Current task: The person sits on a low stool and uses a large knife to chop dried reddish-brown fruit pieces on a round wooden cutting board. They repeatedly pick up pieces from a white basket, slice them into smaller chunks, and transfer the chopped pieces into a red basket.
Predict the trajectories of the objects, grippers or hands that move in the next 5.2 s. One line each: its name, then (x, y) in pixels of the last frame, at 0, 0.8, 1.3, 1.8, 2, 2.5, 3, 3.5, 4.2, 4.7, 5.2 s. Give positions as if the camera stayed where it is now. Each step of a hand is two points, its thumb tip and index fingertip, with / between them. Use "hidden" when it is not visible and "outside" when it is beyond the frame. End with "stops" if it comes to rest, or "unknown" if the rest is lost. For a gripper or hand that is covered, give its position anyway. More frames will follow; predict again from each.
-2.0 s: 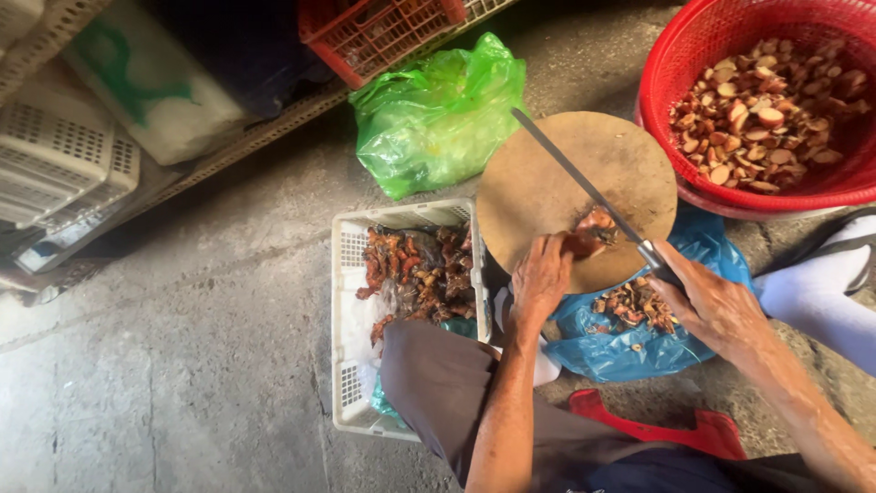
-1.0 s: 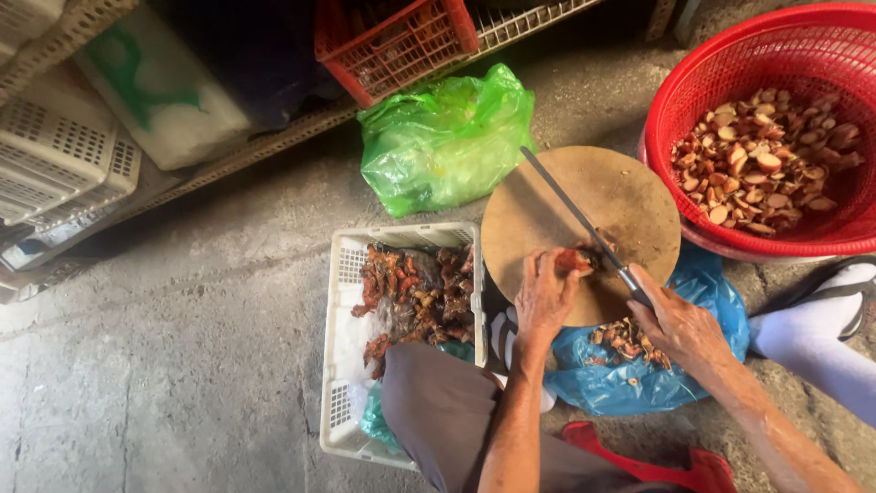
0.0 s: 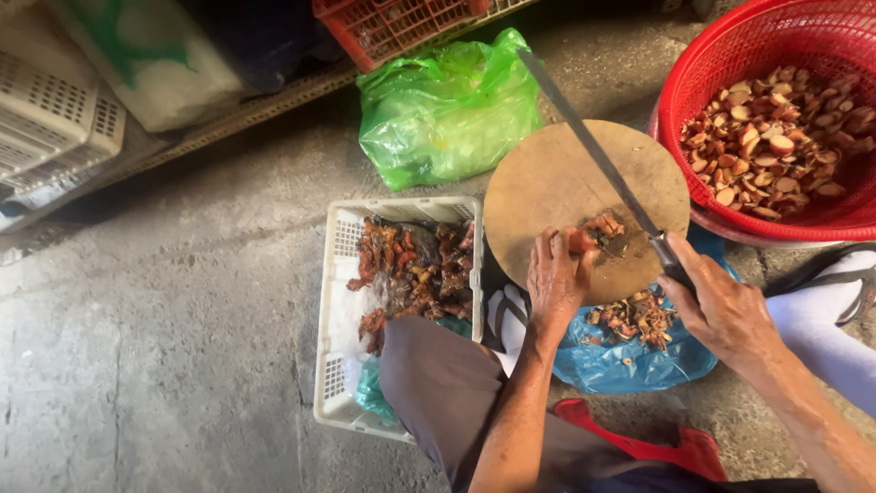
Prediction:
large black-handled knife: (626, 194) (628, 229) (624, 222) (628, 222) (639, 196) (644, 217) (626, 203) (633, 232) (623, 208) (623, 220) (623, 235)
left hand: (591, 256)/(573, 230) (601, 255)/(580, 229) (607, 259)/(584, 231) (585, 259)/(575, 238) (581, 255)/(575, 235) (579, 254)/(574, 233) (568, 247)/(565, 229) stops

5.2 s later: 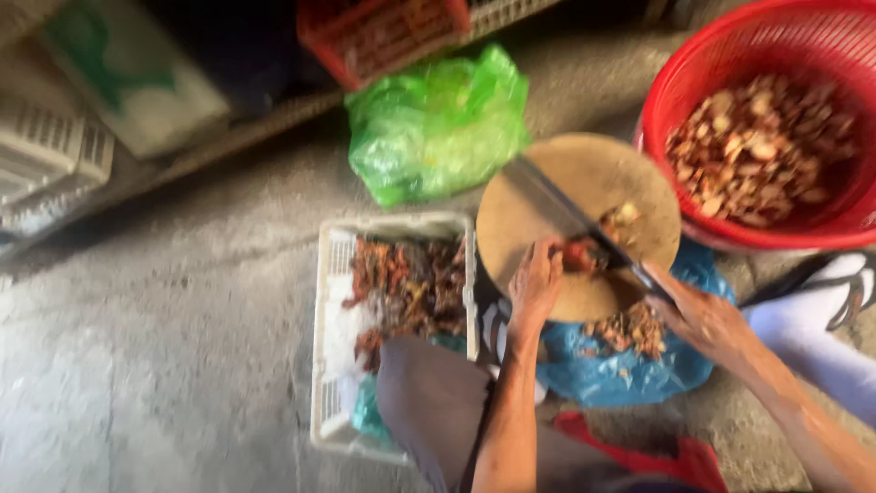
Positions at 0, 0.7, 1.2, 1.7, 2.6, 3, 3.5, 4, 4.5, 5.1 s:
large black-handled knife: (610, 246) (625, 233) (616, 251) (619, 231) (598, 248) (596, 251) (593, 257) (594, 257) (591, 233) (605, 244)
left hand: (559, 255)/(556, 240) (576, 265)/(564, 246) (579, 266)/(566, 247) (581, 264)/(569, 249) (578, 270)/(569, 253) (570, 265)/(560, 251) (560, 274)/(552, 254) (559, 273)/(552, 256) (559, 276)/(550, 258) (562, 282)/(554, 263)
right hand: (657, 306)/(655, 265) (659, 316)/(671, 267) (649, 308)/(651, 271) (649, 310)/(660, 263) (642, 316)/(638, 270) (635, 321)/(637, 273) (623, 317)/(623, 274) (628, 319)/(630, 289) (636, 318)/(642, 271) (635, 311)/(641, 273)

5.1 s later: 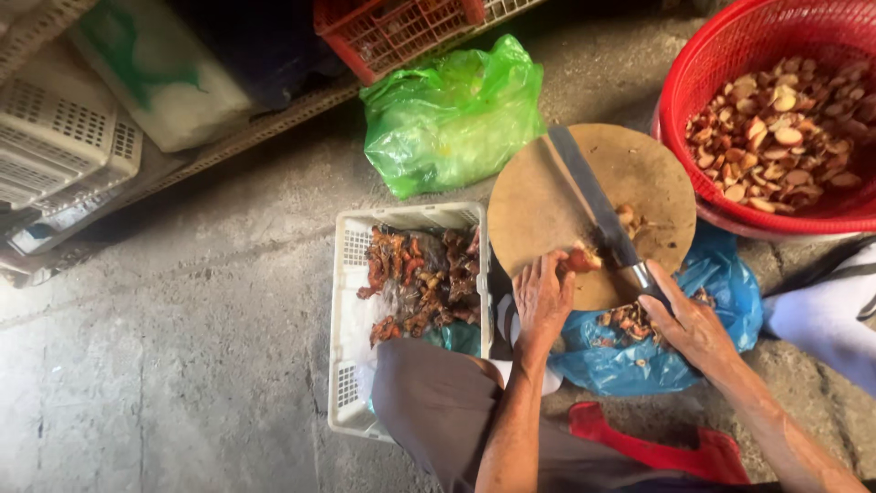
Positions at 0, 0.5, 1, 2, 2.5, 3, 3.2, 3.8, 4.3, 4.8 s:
large black-handled knife: (616, 237) (595, 223) (601, 251) (590, 247) (587, 252) (582, 246) (604, 234) (583, 218) (577, 236) (636, 237)
reddish-brown fruit piece: (579, 260) (576, 256) (577, 263) (576, 262) (579, 263) (574, 260) (586, 261) (591, 262) (591, 268) (561, 247)
left hand: (571, 277)/(562, 257) (567, 271)/(558, 252) (568, 271)/(561, 251) (573, 276)/(561, 253) (585, 276)/(565, 247) (583, 263)/(563, 248) (593, 267)/(571, 251) (596, 278)/(578, 257) (591, 277)/(582, 259) (568, 258)/(553, 242)
right hand: (646, 306)/(653, 267) (642, 313)/(645, 265) (637, 302)/(636, 263) (621, 302)/(621, 259) (627, 312)/(621, 266) (621, 308)/(621, 266) (624, 296)/(634, 254) (635, 300)/(640, 252) (639, 303)/(632, 261) (673, 305)/(677, 259)

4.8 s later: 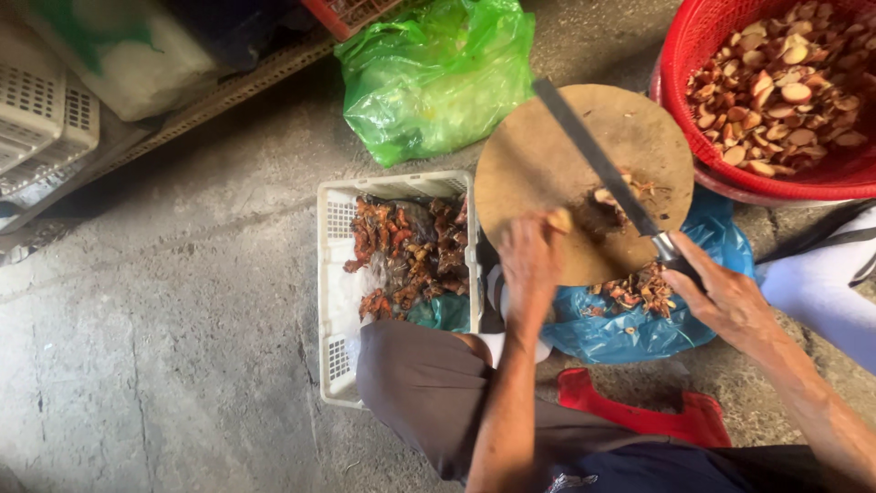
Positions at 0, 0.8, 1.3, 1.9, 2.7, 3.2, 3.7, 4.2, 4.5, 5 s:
large black-handled knife: (634, 210) (757, 237) (696, 256) (671, 242) (615, 216) (632, 208) (630, 193) (607, 207) (607, 189) (592, 216)
reddish-brown fruit piece: (554, 222) (537, 214) (538, 218) (590, 219) (602, 228) (605, 226) (594, 212) (592, 219) (591, 221) (567, 228)
left hand: (562, 233)/(547, 216) (681, 258)/(685, 239) (565, 242)/(565, 231) (593, 232)/(582, 212) (610, 237)/(601, 219) (614, 241)/(609, 217) (608, 236)/(589, 202) (601, 234)/(590, 211) (595, 235)/(582, 218) (570, 226)/(560, 214)
right hand: (669, 281)/(675, 233) (767, 327)/(782, 285) (719, 333)/(728, 291) (694, 316)/(708, 269) (646, 285)/(656, 236) (663, 274)/(676, 227) (659, 275)/(674, 223) (638, 281)/(640, 233) (644, 275)/(652, 225) (627, 285)/(628, 237)

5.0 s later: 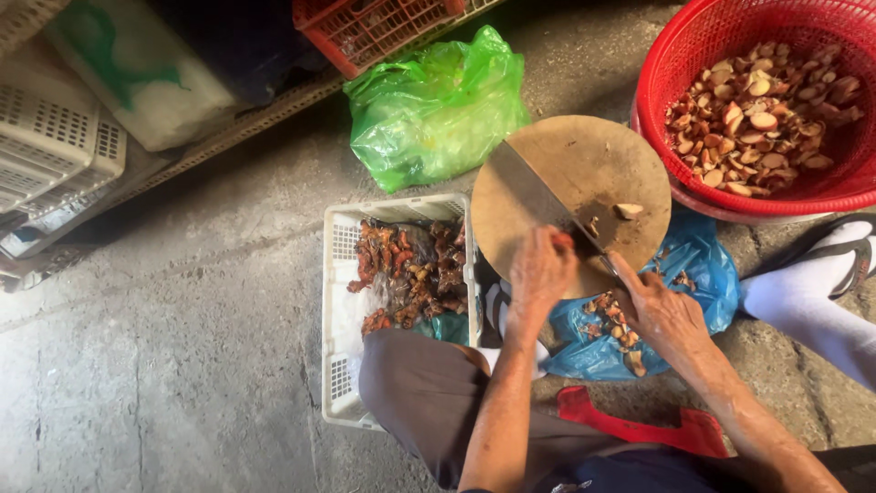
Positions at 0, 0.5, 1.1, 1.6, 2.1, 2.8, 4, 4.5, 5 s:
large black-handled knife: (584, 231) (722, 228) (633, 252) (614, 199) (609, 200) (605, 223) (621, 209) (601, 227) (599, 225)
reddish-brown fruit piece: (561, 242) (586, 217) (555, 231) (579, 234) (582, 235) (593, 230) (599, 233) (597, 241) (591, 243)
left hand: (564, 241)/(555, 230) (602, 236)/(600, 231) (544, 235)/(533, 217) (574, 242)/(565, 226) (574, 244)/(568, 228) (599, 241)/(587, 220) (605, 241)/(593, 228) (592, 248)/(585, 238) (589, 249)/(582, 238)
right hand: (620, 296)/(619, 250) (745, 320)/(762, 267) (668, 326)/(678, 277) (647, 285)/(656, 244) (646, 286)/(653, 245) (638, 290)/(642, 244) (654, 284)/(664, 238) (643, 294)/(644, 249) (643, 292)/(646, 247)

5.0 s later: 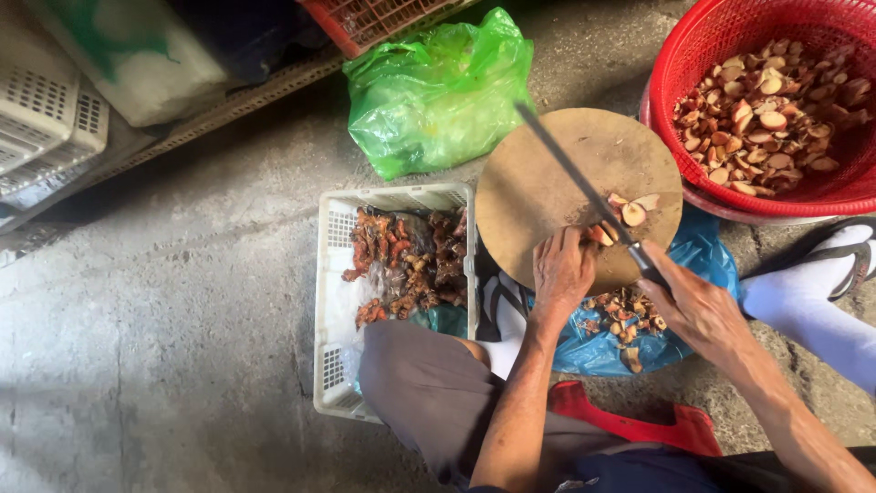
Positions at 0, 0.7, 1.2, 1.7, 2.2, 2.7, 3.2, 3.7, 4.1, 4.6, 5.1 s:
large black-handled knife: (609, 218) (594, 225) (621, 213) (632, 280) (728, 227) (615, 216) stops
left hand: (592, 242)/(585, 231) (587, 241)/(582, 230) (592, 242)/(586, 239) (552, 230)/(549, 223) (494, 246)/(491, 239) (537, 243)/(535, 234) (533, 235)/(530, 226) (536, 234)/(534, 224) (544, 238)/(541, 226) (545, 235)/(543, 224) (559, 229)/(555, 223)
right hand: (646, 287)/(652, 241) (629, 292)/(630, 247) (639, 293)/(653, 248) (660, 334)/(656, 286) (732, 294)/(749, 250) (739, 282)/(737, 266) (664, 386)/(666, 395) (641, 355)/(660, 361) (635, 358)/(644, 367) (670, 345)/(669, 360) (673, 336)/(684, 348)

